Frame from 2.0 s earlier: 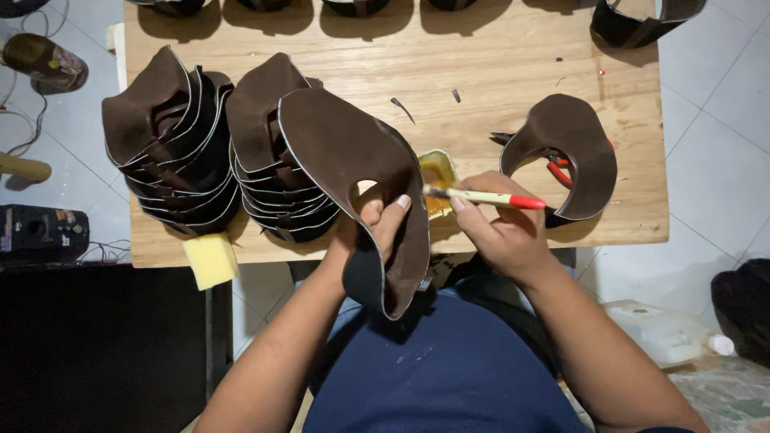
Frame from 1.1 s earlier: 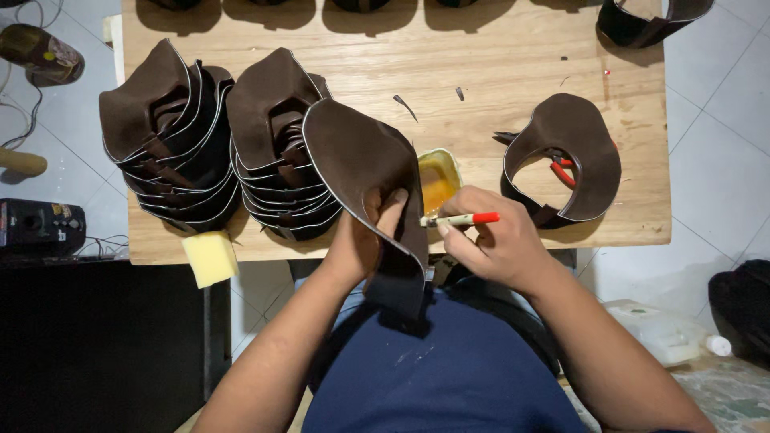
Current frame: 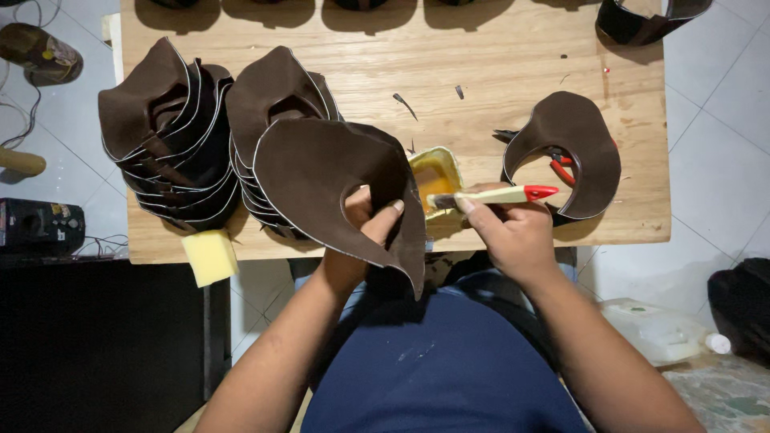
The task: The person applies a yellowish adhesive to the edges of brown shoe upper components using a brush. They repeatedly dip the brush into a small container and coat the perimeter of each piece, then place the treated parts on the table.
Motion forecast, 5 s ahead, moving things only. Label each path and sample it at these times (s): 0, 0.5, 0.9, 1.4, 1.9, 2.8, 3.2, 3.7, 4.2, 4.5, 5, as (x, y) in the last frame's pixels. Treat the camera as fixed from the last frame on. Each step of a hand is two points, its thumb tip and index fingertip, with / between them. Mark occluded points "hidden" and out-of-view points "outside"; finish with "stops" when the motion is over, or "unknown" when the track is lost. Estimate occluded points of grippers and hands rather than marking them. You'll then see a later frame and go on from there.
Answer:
brown shoe upper with black outside: (346, 196) (362, 204) (360, 219) (346, 218) (356, 235) (342, 215) (362, 255) (352, 242) (360, 266) (371, 267) (381, 271)
cream brush with red tip: (493, 196) (472, 221) (464, 233) (451, 180) (492, 187) (469, 202) (481, 202) (473, 196) (491, 190) (484, 211) (471, 218)
left hand: (401, 208)/(400, 205) (405, 204)/(410, 191) (402, 200)/(413, 189) (389, 205)/(382, 179) (395, 199)/(402, 192) (404, 203)/(404, 181) (403, 232)/(396, 197) (397, 219)/(397, 195) (381, 213)/(382, 190) (383, 208)/(387, 195) (401, 194)/(397, 169)
right hand: (467, 206)/(463, 204) (454, 229)/(453, 218) (446, 237)/(446, 226) (441, 190)/(447, 178) (468, 203)/(464, 199) (449, 217)/(449, 209) (451, 212)/(452, 204) (454, 201)/(455, 189) (466, 199)/(464, 192) (459, 216)/(456, 212) (450, 230)/(448, 218)

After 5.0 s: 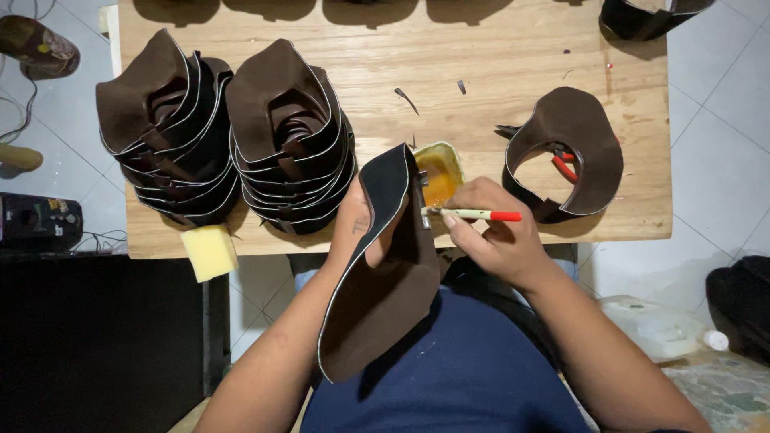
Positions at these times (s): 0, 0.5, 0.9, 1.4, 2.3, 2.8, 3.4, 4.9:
brown shoe upper with black outside: (381, 267) (384, 246) (377, 256) (385, 252) (385, 233) (399, 236) stops
cream brush with red tip: (473, 214) (472, 217) (487, 216) (476, 181) (505, 187) (483, 182) (472, 186) (468, 195)
left hand: (402, 190)/(398, 164) (409, 201)/(409, 184) (398, 192)/(405, 186) (394, 200)/(380, 166) (406, 232)/(403, 210) (421, 234)/(421, 207) (415, 237)/(417, 200) (413, 235)/(418, 210)
right hand: (452, 226)/(449, 214) (452, 222)/(452, 209) (459, 221)/(456, 211) (458, 192)/(464, 179) (481, 197)/(478, 191) (460, 192)/(459, 185) (450, 198)/(453, 189) (449, 201)/(450, 185)

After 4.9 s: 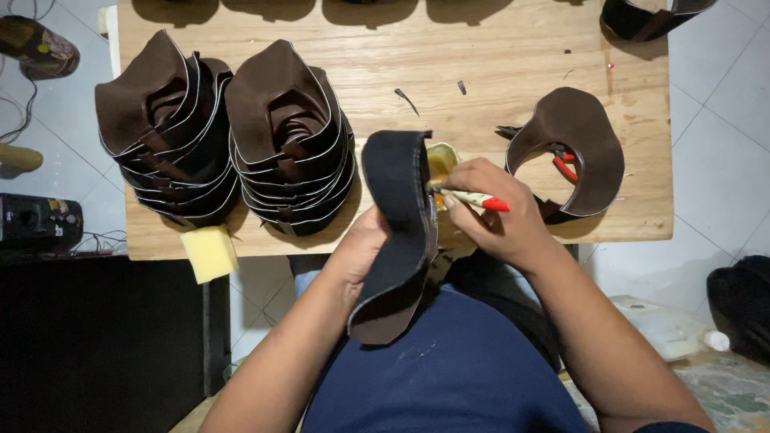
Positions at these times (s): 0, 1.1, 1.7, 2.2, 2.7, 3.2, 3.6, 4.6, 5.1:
brown shoe upper with black outside: (399, 235) (386, 219) (384, 222) (372, 226) (375, 205) (384, 206) (379, 198) (368, 221) (359, 229)
cream brush with red tip: (468, 196) (485, 195) (481, 211) (449, 178) (501, 181) (490, 190) (501, 179) (510, 184) (507, 197)
left hand: (414, 236)/(418, 211) (403, 211)/(403, 193) (399, 214)/(402, 195) (392, 226)/(381, 216) (388, 210)/(399, 202) (401, 210)/(415, 200) (399, 202)/(412, 185) (407, 211)/(422, 198) (403, 211)/(416, 206)
right hand: (449, 202)/(450, 186) (460, 208)/(457, 197) (460, 223)/(459, 214) (441, 190)/(443, 177) (476, 194)/(471, 186) (470, 200)/(468, 193) (475, 188)/(472, 178) (484, 192)/(478, 183) (483, 208)/(476, 199)

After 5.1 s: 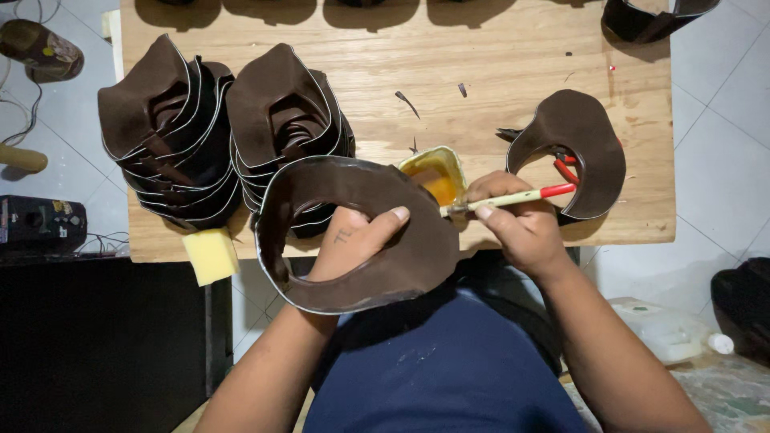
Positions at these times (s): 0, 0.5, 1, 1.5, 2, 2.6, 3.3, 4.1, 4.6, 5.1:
brown shoe upper with black outside: (359, 232) (358, 233) (362, 237) (363, 247) (352, 248) (358, 259) (355, 265) (352, 264) (346, 261) (362, 271)
cream brush with red tip: (508, 200) (521, 196) (506, 199) (496, 179) (502, 198) (447, 181) (492, 180) (504, 187) (505, 195) (491, 183)
left hand: (402, 214)/(416, 210) (400, 222)/(410, 223) (410, 235)/(420, 239) (411, 232)/(416, 257) (395, 223)/(407, 244) (361, 216)/(374, 196) (397, 234)/(414, 233) (393, 230)/(411, 226) (387, 225)/(405, 217) (398, 239)/(418, 239)
right hand: (484, 211)/(476, 202) (490, 209)/(483, 197) (483, 215)/(475, 204) (468, 193)/(463, 184) (472, 207)/(466, 195) (438, 191)/(443, 178) (472, 194)/(467, 184) (477, 202)/(471, 192) (479, 206)/(473, 200) (466, 195)/(461, 180)

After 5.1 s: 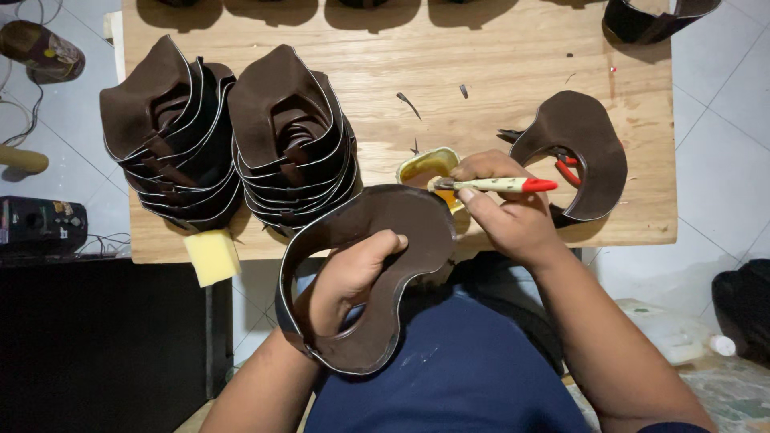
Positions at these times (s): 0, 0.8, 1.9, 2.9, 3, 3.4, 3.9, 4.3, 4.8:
brown shoe upper with black outside: (363, 272) (371, 266) (381, 262) (399, 257) (402, 258) (397, 254) (397, 254) (400, 257) (397, 247)
cream brush with red tip: (493, 184) (507, 185) (454, 175) (506, 177) (496, 175) (494, 182) (495, 186) (481, 162) (490, 197)
left hand: (400, 240)/(419, 240) (400, 221)/(411, 213) (389, 221)/(407, 213) (426, 241)/(433, 222) (428, 244)/(436, 221) (424, 237)/(435, 216) (422, 238)/(433, 220) (429, 246)/(435, 234) (417, 243)/(414, 228)
right hand: (468, 196)/(463, 181) (482, 194)/(476, 181) (445, 184)/(451, 173) (478, 186)/(476, 175) (476, 183)/(474, 175) (472, 194)/(470, 187) (472, 199)/(469, 189) (458, 175)/(454, 154) (469, 206)/(470, 193)

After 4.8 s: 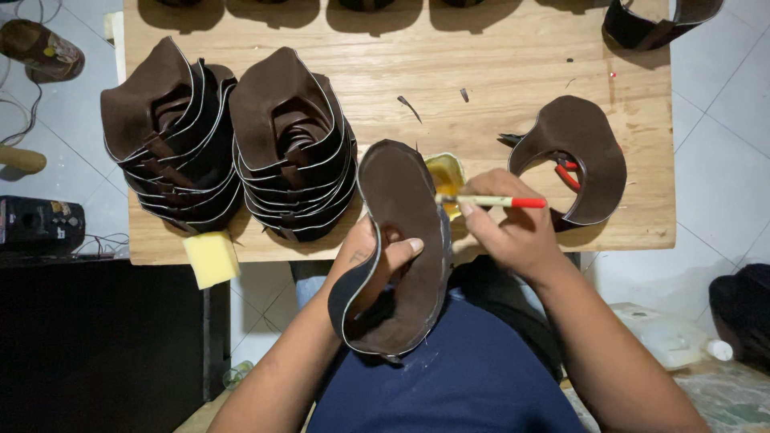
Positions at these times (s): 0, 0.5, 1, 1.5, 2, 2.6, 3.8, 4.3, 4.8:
brown shoe upper with black outside: (397, 250) (397, 247) (385, 250) (383, 252) (373, 238) (419, 189) (437, 168) (374, 121) outside
cream brush with red tip: (491, 201) (485, 212) (502, 184) (519, 137) (496, 149) (478, 157) stops
left hand: (417, 246)/(415, 231) (416, 240)/(416, 210) (417, 247)/(400, 261) (418, 250)/(402, 261) (405, 227)/(389, 248) (428, 159)/(424, 162) (380, 234)/(385, 202) (344, 213)/(313, 153) (109, 19)/(89, 3)
right hand: (470, 209)/(471, 197) (465, 217)/(465, 202) (477, 197)/(476, 187) (490, 148)/(487, 151) (481, 150)/(481, 151) (462, 272)/(464, 215) (472, 265)/(468, 244) (454, 252)/(472, 191) (511, 268)/(519, 255)

